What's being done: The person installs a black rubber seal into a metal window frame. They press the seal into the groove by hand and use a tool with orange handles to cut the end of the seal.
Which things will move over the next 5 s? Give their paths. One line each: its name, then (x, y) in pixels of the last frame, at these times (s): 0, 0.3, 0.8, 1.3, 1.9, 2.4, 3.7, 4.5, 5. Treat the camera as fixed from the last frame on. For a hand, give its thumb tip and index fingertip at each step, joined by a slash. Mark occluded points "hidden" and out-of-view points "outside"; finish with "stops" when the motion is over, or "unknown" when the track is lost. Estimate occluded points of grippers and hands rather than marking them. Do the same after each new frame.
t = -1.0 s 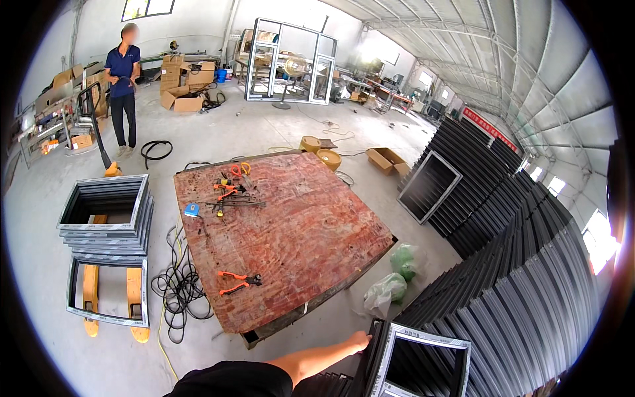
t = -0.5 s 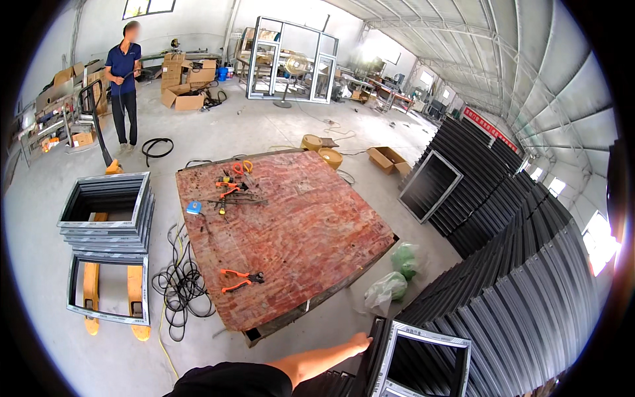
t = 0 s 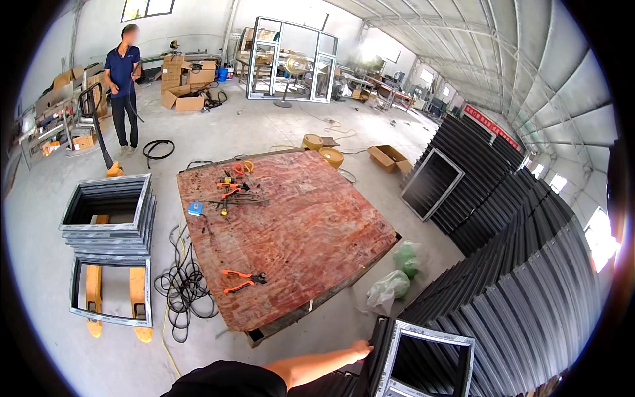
black rubber seal strip: (370, 361) (366, 360) (368, 367) (364, 371) hidden hidden hidden outside outside
left hand: (374, 345)/(369, 348) (373, 348)/(367, 351) (375, 357)/(368, 357) (371, 360)/(366, 360) (372, 369)/(367, 369) (364, 378)/(358, 379) (362, 396)/(357, 395) (349, 396)/outside (348, 391)/(345, 394)

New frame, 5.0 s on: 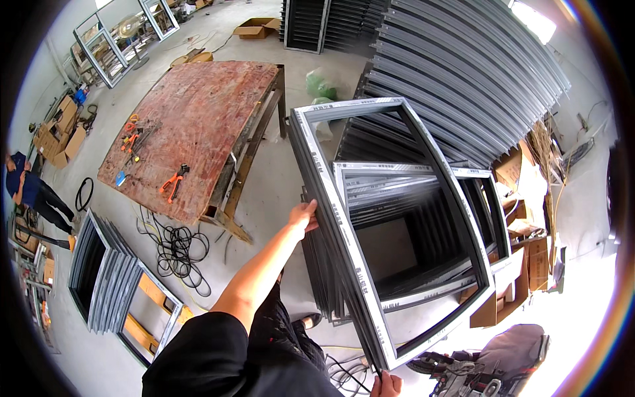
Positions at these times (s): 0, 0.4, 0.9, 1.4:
black rubber seal strip: (342, 296) (339, 309) (341, 308) (345, 309)
left hand: (314, 201)/(317, 208) (315, 207)/(320, 213) (319, 212)/(322, 218) (323, 223)/(324, 231)
right hand: (377, 378)/(382, 371) (368, 383)/(366, 380) (371, 378)/(366, 374) (374, 376)/(379, 366)

